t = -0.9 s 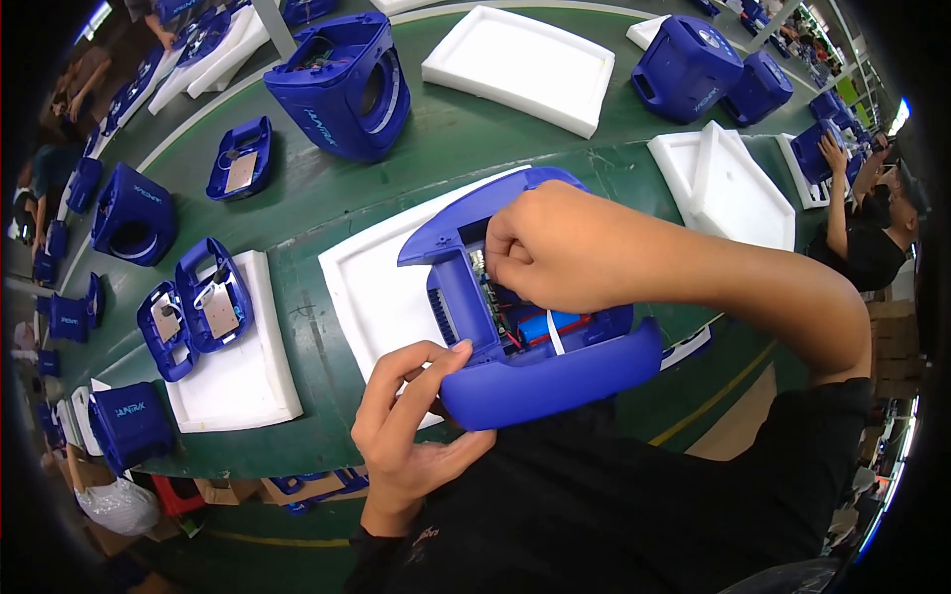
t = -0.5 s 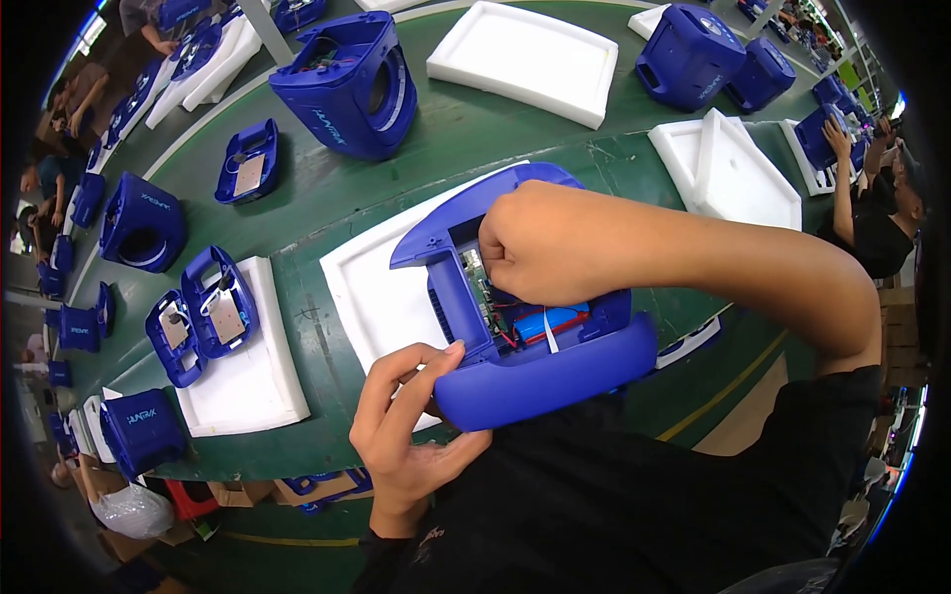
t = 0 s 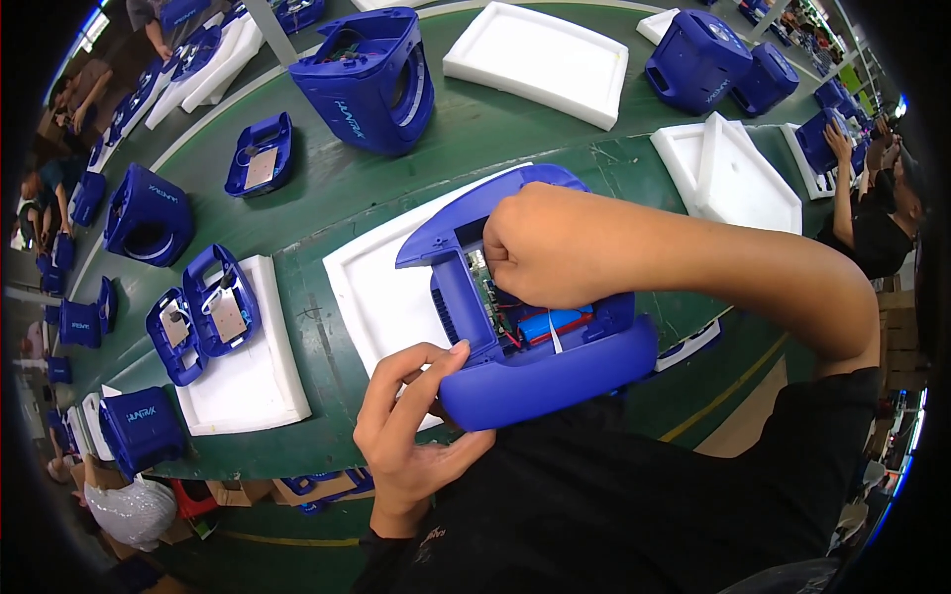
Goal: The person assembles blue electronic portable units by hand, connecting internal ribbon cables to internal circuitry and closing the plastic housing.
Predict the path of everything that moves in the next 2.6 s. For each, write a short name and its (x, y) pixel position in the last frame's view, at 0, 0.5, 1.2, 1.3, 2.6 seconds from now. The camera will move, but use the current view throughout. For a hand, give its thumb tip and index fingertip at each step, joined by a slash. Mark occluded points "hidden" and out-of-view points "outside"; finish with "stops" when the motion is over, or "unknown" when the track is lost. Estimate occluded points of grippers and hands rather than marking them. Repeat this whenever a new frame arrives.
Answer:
blue portable speaker unit: (524, 306) (519, 310) (507, 319) (505, 319) (475, 314)
right hand: (516, 268)/(525, 274) (510, 272)/(518, 276) (491, 283)/(518, 283) (491, 283)/(517, 283) (599, 315)/(580, 216)

